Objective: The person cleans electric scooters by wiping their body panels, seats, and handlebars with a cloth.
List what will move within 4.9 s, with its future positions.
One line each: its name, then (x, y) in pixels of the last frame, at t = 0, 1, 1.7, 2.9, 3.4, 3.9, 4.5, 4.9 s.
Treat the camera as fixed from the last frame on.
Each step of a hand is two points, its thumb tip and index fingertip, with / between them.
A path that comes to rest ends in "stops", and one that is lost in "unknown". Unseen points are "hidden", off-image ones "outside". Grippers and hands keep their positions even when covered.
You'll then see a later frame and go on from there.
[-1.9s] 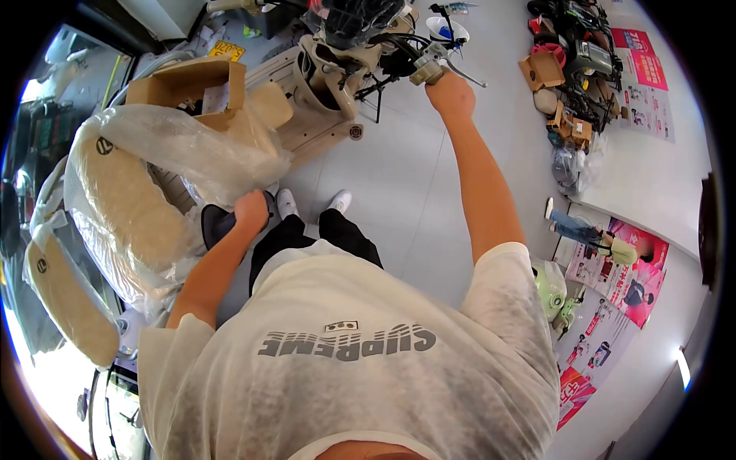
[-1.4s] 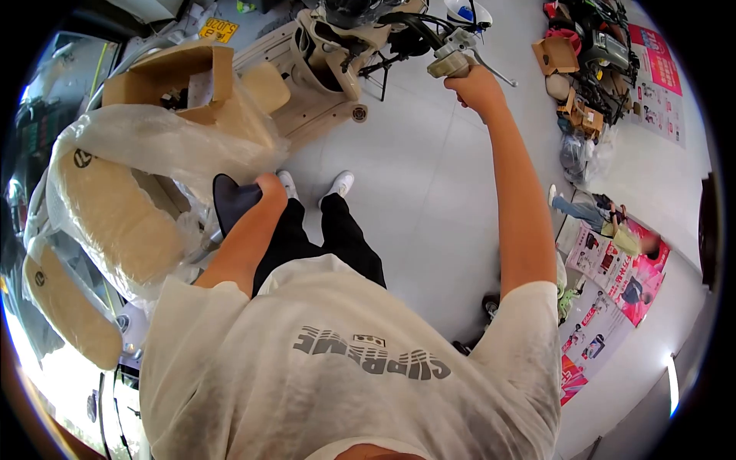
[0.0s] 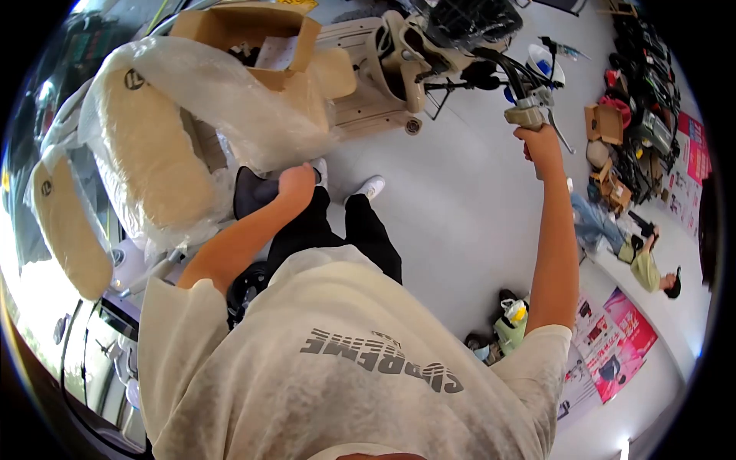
dark gray and yellow cleaning cloth: (258, 191) (280, 174) (274, 201) (76, 125) outside (74, 229) (91, 316) (115, 306)
left hand: (306, 178)/(304, 173) (316, 169)/(313, 162) (258, 208)/(257, 206) (29, 144)/(53, 104) outside (41, 259)/(48, 234) (89, 321)/(89, 317) (116, 310)/(114, 303)
right hand: (518, 131)/(523, 134) (513, 131)/(521, 128) (512, 125)/(515, 128) (519, 132)/(530, 121) (521, 134)/(533, 121) (518, 129)/(528, 113) (343, 183)/(364, 155) (290, 239)/(305, 219)

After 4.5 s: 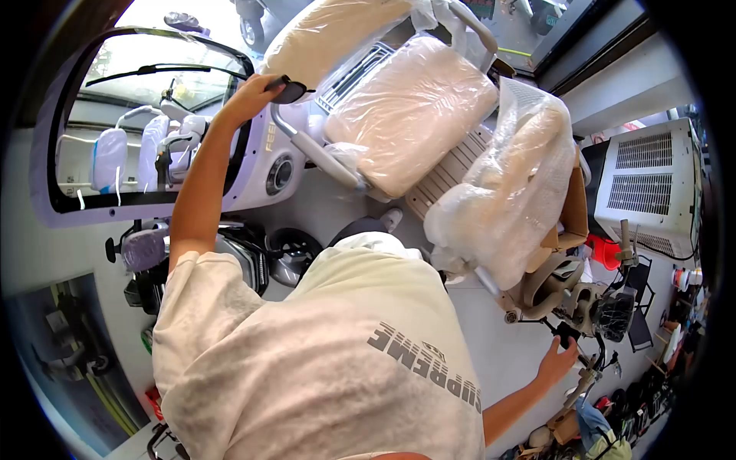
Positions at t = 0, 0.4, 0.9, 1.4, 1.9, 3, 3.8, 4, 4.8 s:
dark gray and yellow cleaning cloth: (287, 90) (278, 118) (275, 117) (284, 122) (288, 131) (246, 154) (289, 117) (287, 116) (295, 121)
left hand: (282, 86)/(282, 84) (274, 121)/(279, 115) (269, 107)/(270, 106) (293, 142)/(292, 128) (294, 132)/(288, 118) (220, 157)/(218, 154) (282, 112)/(275, 97) (282, 110)/(266, 103) (289, 116)/(277, 115)
right hand: (560, 339)/(572, 338) (528, 334)/(539, 333) (520, 339)/(530, 337) (515, 333)/(525, 330) (511, 329)/(521, 327) (525, 285)/(534, 282) (511, 310)/(520, 307) (498, 309)/(506, 304) (492, 305)/(501, 302)

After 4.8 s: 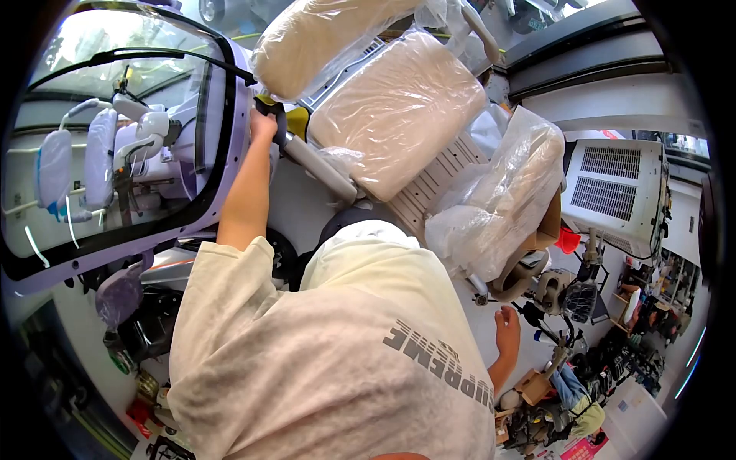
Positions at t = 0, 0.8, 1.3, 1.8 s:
dark gray and yellow cleaning cloth: (279, 120) (297, 180) (296, 155) (279, 135)
left hand: (273, 113)/(257, 111) (295, 159)/(295, 171) (288, 132)/(283, 142) (275, 112)/(262, 121)

